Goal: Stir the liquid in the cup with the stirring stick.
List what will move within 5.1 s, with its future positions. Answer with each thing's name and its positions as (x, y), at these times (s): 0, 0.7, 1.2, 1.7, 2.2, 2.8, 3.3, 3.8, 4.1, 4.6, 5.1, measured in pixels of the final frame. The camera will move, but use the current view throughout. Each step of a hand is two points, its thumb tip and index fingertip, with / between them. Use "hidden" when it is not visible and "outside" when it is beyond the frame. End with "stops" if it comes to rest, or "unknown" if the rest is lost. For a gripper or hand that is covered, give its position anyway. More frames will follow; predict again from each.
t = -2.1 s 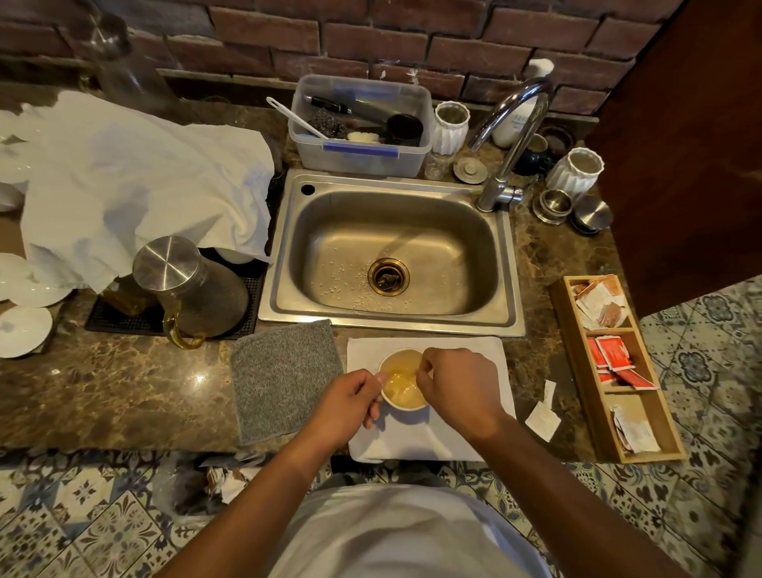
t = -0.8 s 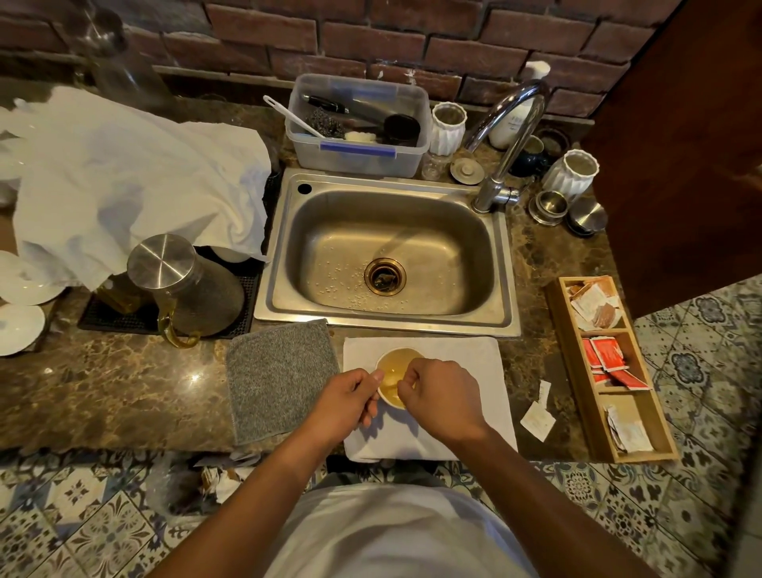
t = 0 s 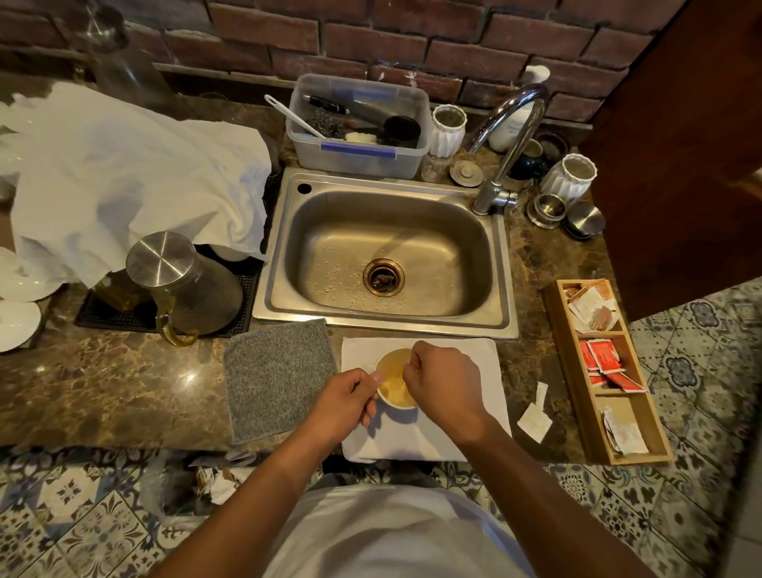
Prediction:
wooden stirring stick: (401, 384) (405, 378) (402, 394) (401, 386) (401, 380) (417, 382) (478, 367) (483, 380) (466, 385) stops
right hand: (405, 356)/(411, 355) (413, 362)/(418, 356) (409, 382)/(410, 376) (403, 381)/(407, 360) (413, 363)/(415, 360) (452, 374)/(453, 383) (526, 378)/(523, 395) (503, 410)/(500, 424) (476, 418)/(475, 438) (470, 417)/(472, 441) (468, 416)/(479, 445)

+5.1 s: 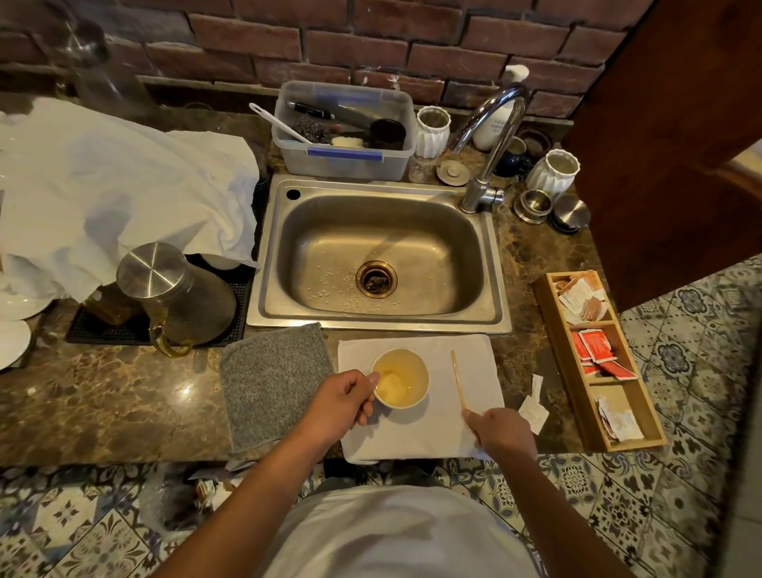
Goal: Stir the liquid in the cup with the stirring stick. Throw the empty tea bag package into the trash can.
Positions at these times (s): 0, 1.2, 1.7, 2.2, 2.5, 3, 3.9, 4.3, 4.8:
wooden stirring stick: (458, 381) (459, 361) stops
empty white tea bag package: (533, 415) (533, 415) (533, 415) (533, 415) (535, 412) (531, 414) (540, 417) (547, 386) (511, 368)
torn white paper strip: (537, 386) (537, 386) (537, 386) (537, 386) (541, 387) (539, 386) (528, 376) (534, 367) (461, 378)
left hand: (377, 375)/(373, 401) (375, 373)/(365, 400) (503, 360)/(499, 358) (545, 373)/(545, 354) (546, 383)/(545, 364) (543, 383)/(539, 375) (530, 374)/(528, 375) (528, 370)/(527, 375) (446, 386)/(457, 384)
right hand: (466, 411)/(478, 440) (426, 377)/(422, 364) (536, 399)/(541, 388) (544, 423)/(556, 406) (539, 416)/(551, 404) (535, 419)/(547, 405) (558, 416)/(551, 420) (559, 389)/(562, 393) (522, 374)/(516, 383)

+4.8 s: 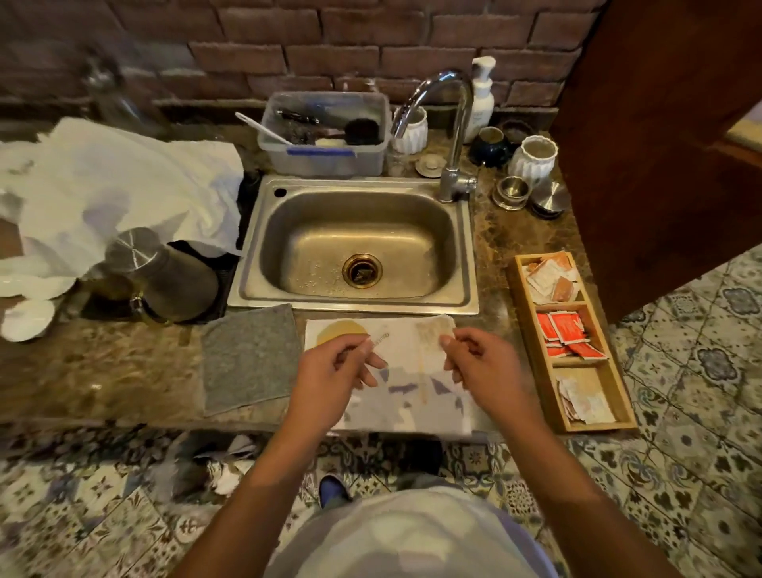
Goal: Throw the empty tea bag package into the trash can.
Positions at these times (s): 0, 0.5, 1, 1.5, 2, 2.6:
empty white tea bag package: (437, 333) (315, 355) (197, 401) (164, 461) (194, 473) (197, 470)
torn white paper strip: (380, 338) (245, 374) (146, 425) (103, 510) (142, 519) (160, 506)
left hand: (365, 345)/(376, 343) (230, 391)/(238, 384) (136, 445)/(145, 441) (94, 528)/(105, 524) (137, 527)/(154, 525) (148, 506)/(154, 508)
right hand: (447, 338)/(443, 347) (325, 355)/(321, 365) (200, 400)/(218, 413) (167, 452)/(177, 464) (196, 473)/(201, 481) (194, 473)/(200, 472)

